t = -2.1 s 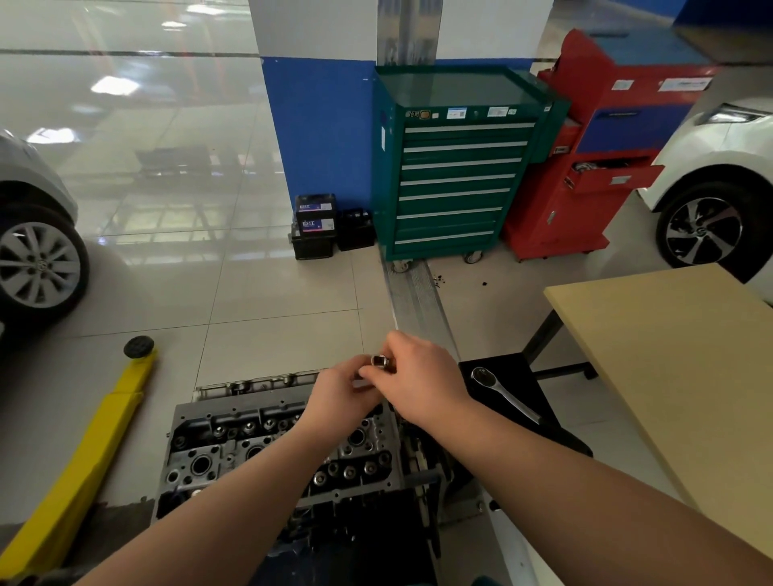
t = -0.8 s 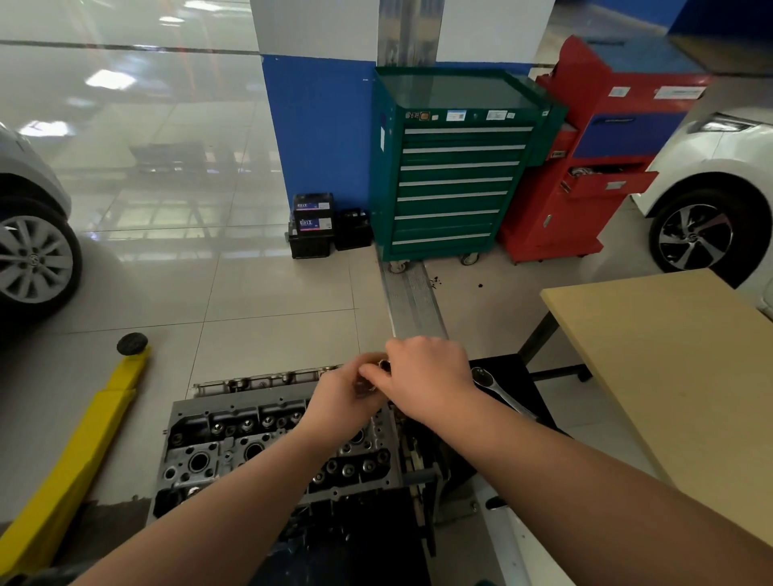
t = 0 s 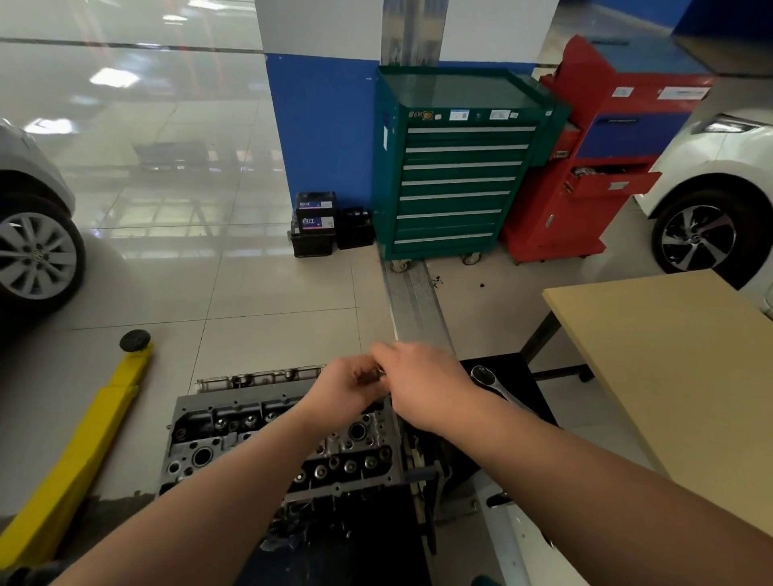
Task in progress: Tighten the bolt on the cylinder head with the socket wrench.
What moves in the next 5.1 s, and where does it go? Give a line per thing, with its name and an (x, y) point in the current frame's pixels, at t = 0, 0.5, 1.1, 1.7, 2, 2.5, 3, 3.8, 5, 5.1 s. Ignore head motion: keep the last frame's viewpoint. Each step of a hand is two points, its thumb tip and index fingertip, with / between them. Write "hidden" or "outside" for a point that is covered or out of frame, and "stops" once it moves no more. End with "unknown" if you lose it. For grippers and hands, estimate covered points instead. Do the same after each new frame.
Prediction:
left hand: (386, 386)/(393, 382) (382, 388)/(391, 383) (374, 386)/(376, 390) (384, 387)/(391, 388) (390, 390)/(396, 384) (383, 380)/(383, 351) (382, 385)/(392, 391) (386, 383)/(395, 380) (378, 386)/(393, 378) (376, 388)/(391, 387)
right hand: (385, 377)/(379, 362) (382, 369)/(387, 355) (358, 372)/(397, 368) (371, 374)/(399, 374) (378, 375)/(379, 356) (382, 369)/(370, 335) (368, 366)/(388, 361) (383, 371)/(375, 344) (374, 378)/(376, 362) (376, 378)/(373, 359)

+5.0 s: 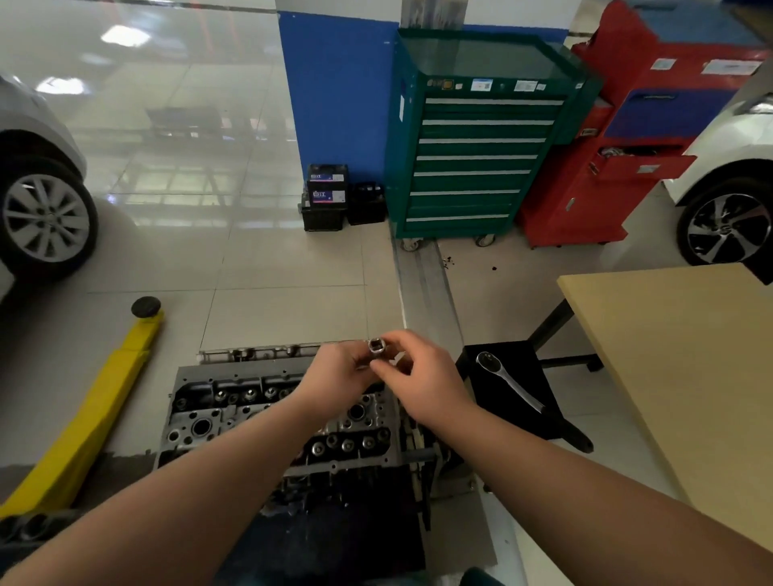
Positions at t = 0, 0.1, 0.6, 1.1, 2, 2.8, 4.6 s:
left hand: (378, 370)/(394, 363) (376, 372)/(390, 372) (330, 428)/(334, 403) unknown
right hand: (374, 362)/(376, 346) (375, 363)/(373, 342) (364, 349)/(384, 347) unknown

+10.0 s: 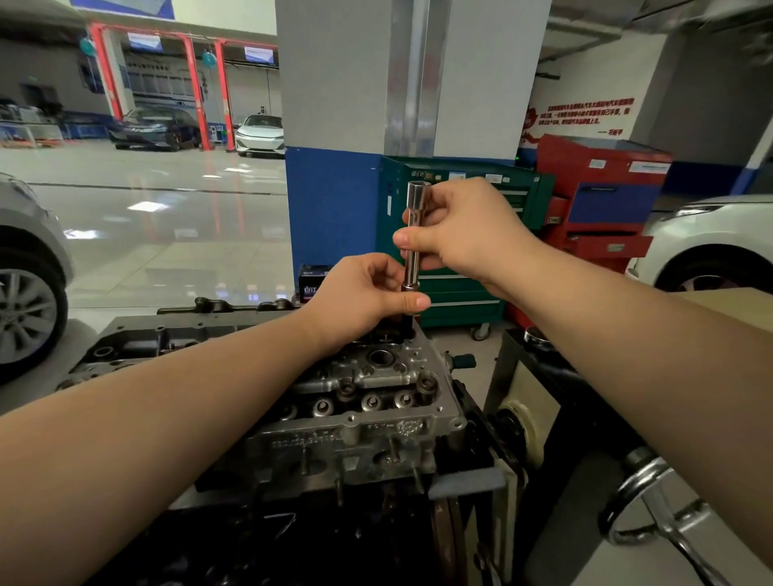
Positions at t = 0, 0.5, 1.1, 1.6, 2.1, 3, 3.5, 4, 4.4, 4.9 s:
ratchet wrench with dark handle: (543, 346) (587, 358) (592, 339) (556, 172) (556, 163) (548, 154) (490, 159) (539, 162) (538, 167) (534, 166)
left hand: (427, 302)/(405, 288) (429, 294)/(425, 279) (428, 294)/(424, 285) (425, 291)/(431, 287) (422, 288)/(429, 283) (421, 288)/(427, 284) (423, 284)/(425, 283) stops
right hand: (393, 240)/(403, 227) (515, 347)/(549, 324) (517, 314)/(519, 302) (441, 115)/(401, 131) (429, 142)/(410, 172) (421, 159)/(396, 187) (385, 166)/(412, 177) (399, 166)/(387, 171) (430, 144)/(448, 174) (452, 147)/(419, 167)

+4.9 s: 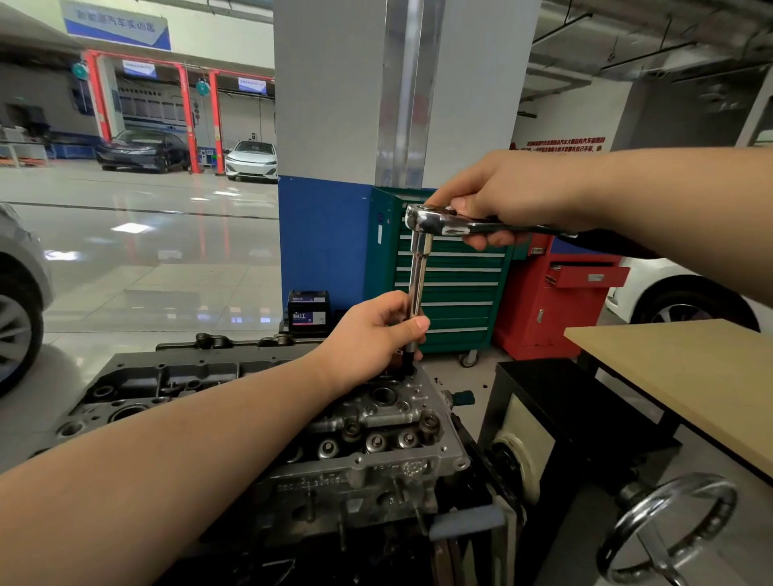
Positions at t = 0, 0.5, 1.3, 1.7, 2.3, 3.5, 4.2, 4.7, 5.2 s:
chrome socket extension bar with black bit: (415, 298) (418, 301) (417, 297) (416, 296) (420, 297) (415, 294) (390, 238) (339, 279) (330, 274)
ratchet wrench with dark handle: (535, 230) (482, 217) (484, 220) (473, 230) (525, 226) (572, 380) (576, 393) (582, 407) (582, 407)
left hand: (420, 320)/(422, 320) (426, 320)/(425, 303) (427, 315)/(425, 314) (421, 315)/(422, 322) (422, 317)/(425, 322) (420, 312)/(422, 316) (400, 247)/(407, 255) (348, 285)/(351, 295) (337, 281)/(341, 289)
right hand: (453, 198)/(423, 215) (408, 221)/(431, 227) (414, 231)/(421, 233) (402, 212)/(429, 222) (409, 197)/(438, 239) (523, 375)/(513, 339) (429, 322)/(424, 305) (377, 345)/(354, 337) (379, 370)/(342, 366)

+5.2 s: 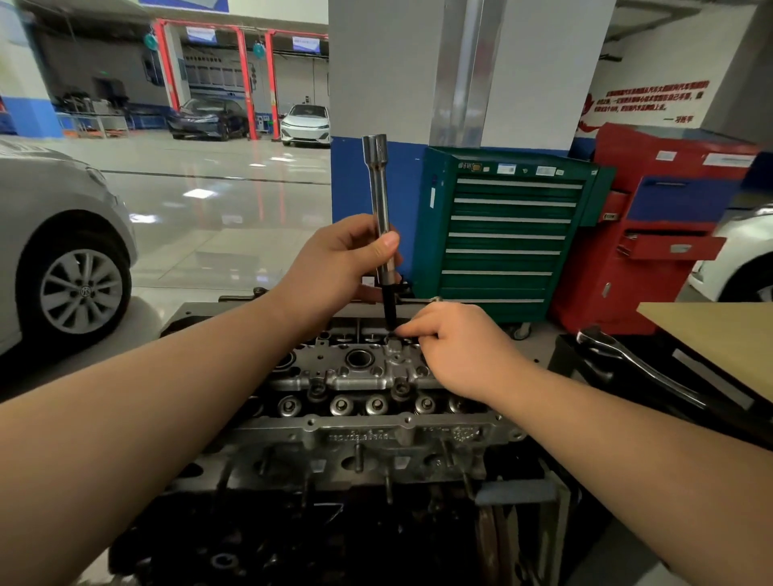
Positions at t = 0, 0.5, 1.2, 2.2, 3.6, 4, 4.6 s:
chrome socket extension bar with black bit: (383, 230) (394, 239) (406, 246) (395, 242) (400, 247) stops
left hand: (390, 238)/(395, 246) (400, 251)/(408, 251) (405, 257)/(424, 264) (411, 302)/(395, 281) (411, 288)/(412, 270) (402, 285)/(411, 276) (411, 287)/(415, 270)
right hand: (430, 333)/(392, 327) (436, 335)/(399, 327) (427, 208)/(439, 154) (396, 256)/(393, 240) (391, 222)/(389, 203) (396, 216)/(387, 198) (384, 228)/(399, 213)

